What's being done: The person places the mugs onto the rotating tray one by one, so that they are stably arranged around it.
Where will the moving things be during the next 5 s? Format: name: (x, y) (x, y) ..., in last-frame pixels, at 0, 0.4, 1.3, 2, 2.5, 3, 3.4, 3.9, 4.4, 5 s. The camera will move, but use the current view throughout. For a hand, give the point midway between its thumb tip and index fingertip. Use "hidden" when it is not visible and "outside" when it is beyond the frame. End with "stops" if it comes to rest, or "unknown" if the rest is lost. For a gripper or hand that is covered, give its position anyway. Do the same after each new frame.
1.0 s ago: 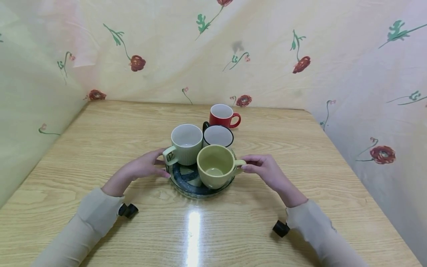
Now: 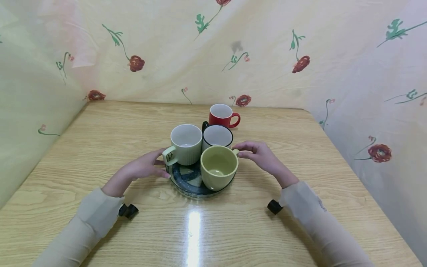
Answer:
olive-yellow mug: (219, 168) (218, 168) (218, 167) (222, 161) (226, 157) (224, 162) (224, 159) (214, 149) (216, 142) (210, 141)
pale green ribbed mug: (185, 144) (185, 144) (185, 144) (182, 148) (180, 154) (181, 159) (181, 160) (179, 155) (181, 158) (181, 161)
white mug with black rim and handle: (218, 137) (218, 137) (218, 137) (211, 136) (205, 137) (202, 140) (200, 139) (197, 134) (193, 131) (191, 132)
right hand: (242, 152) (241, 150) (240, 149) (238, 141) (232, 136) (247, 121) (252, 119) (247, 118) (244, 116) (243, 117)

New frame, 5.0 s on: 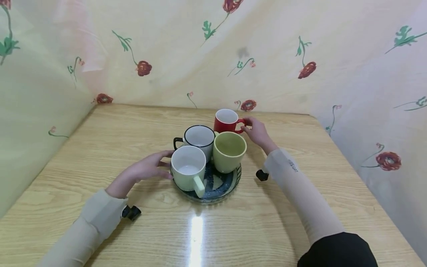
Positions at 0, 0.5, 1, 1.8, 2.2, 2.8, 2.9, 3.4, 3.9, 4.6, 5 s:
olive-yellow mug: (229, 151) (229, 151) (229, 151) (229, 151) (229, 151) (229, 151) (229, 151) (229, 151) (229, 151) (226, 142) (226, 141)
red mug with white interior: (227, 121) (229, 122) (231, 124) (259, 142) (265, 153) (260, 169) (254, 168) (236, 170) (227, 171) stops
left hand: (182, 164) (180, 165) (181, 166) (181, 164) (181, 165) (181, 164) (181, 164) (181, 163) (180, 162) (180, 162) (175, 152)
right hand: (249, 123) (250, 128) (253, 132) (281, 147) (291, 160) (289, 174) (284, 175) (265, 176) (254, 178) stops

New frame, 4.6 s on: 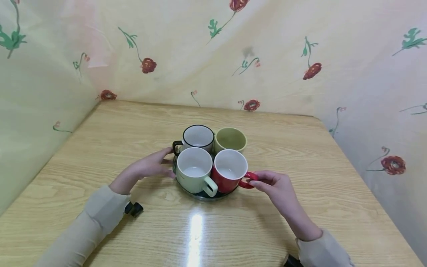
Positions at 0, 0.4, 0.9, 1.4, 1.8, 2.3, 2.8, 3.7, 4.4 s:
left hand: (182, 161) (178, 150) (182, 141) (182, 148) (186, 158) stops
right hand: (257, 179) (256, 180) (258, 180) (259, 177) (259, 177) (259, 171) (254, 164) (250, 161) (249, 161)

